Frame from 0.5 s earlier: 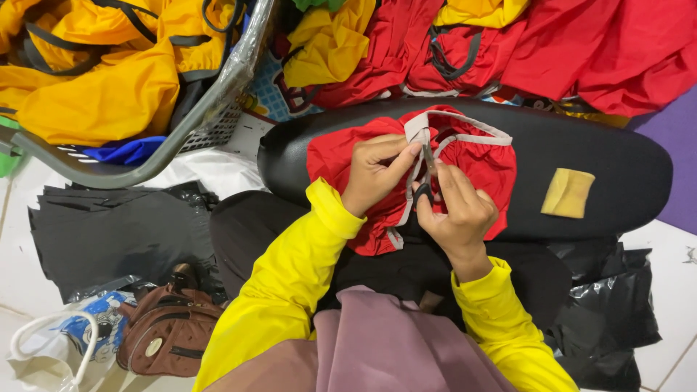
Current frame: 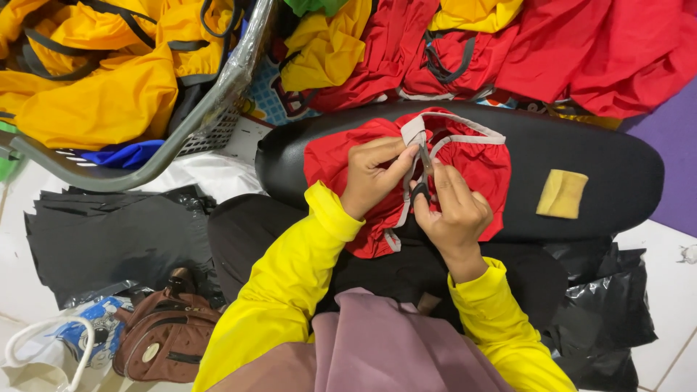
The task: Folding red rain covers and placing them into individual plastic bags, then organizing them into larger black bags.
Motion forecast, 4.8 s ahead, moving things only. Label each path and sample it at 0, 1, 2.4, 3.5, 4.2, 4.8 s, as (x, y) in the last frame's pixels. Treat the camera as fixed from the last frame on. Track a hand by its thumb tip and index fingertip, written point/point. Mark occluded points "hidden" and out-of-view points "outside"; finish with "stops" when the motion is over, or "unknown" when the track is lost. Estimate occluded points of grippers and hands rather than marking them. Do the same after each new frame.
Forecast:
red rain cover with gray trim: (414, 174) (418, 179) (526, 211) (428, 245) (422, 241) (404, 221)
black-handled scissors: (423, 177) (420, 175) outside (544, 304) (510, 176) (453, 240)
left hand: (414, 151)/(419, 143) (414, 144)/(418, 150) (344, 172)/(369, 175) (445, 341)/(454, 340) (389, 278)/(390, 287) (419, 257)/(422, 260)
right hand: (418, 183)/(435, 160) (419, 189)/(426, 167) outside (532, 276)/(553, 288) (508, 181)/(537, 131) (417, 257)/(431, 215)

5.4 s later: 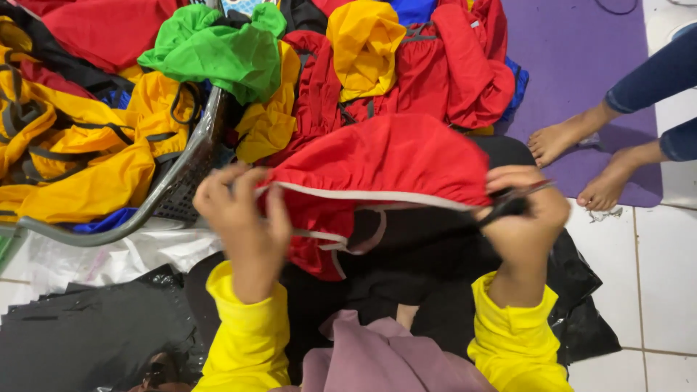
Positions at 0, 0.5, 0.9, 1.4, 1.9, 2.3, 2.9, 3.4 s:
red rain cover with gray trim: (370, 174) (356, 205) (335, 203) (369, 208) (391, 214) (367, 218) (357, 220) (383, 241)
black-handled scissors: (514, 199) (434, 192) (443, 208) (490, 176) (530, 171) (439, 183) (418, 236) (459, 266)
left hand: (274, 189)/(265, 179) (321, 197)/(323, 194) (320, 202)/(325, 206) (269, 178)/(279, 191) (288, 178)/(295, 181) (371, 224)/(371, 201) (331, 201)/(337, 186) (372, 251)/(364, 222)
right hand: (473, 192)/(488, 193) (428, 187)/(432, 185) (402, 204)/(420, 188) (462, 202)/(463, 185) (497, 191)/(505, 184) (404, 185)/(423, 182) (387, 236)/(402, 231) (417, 266)/(437, 257)

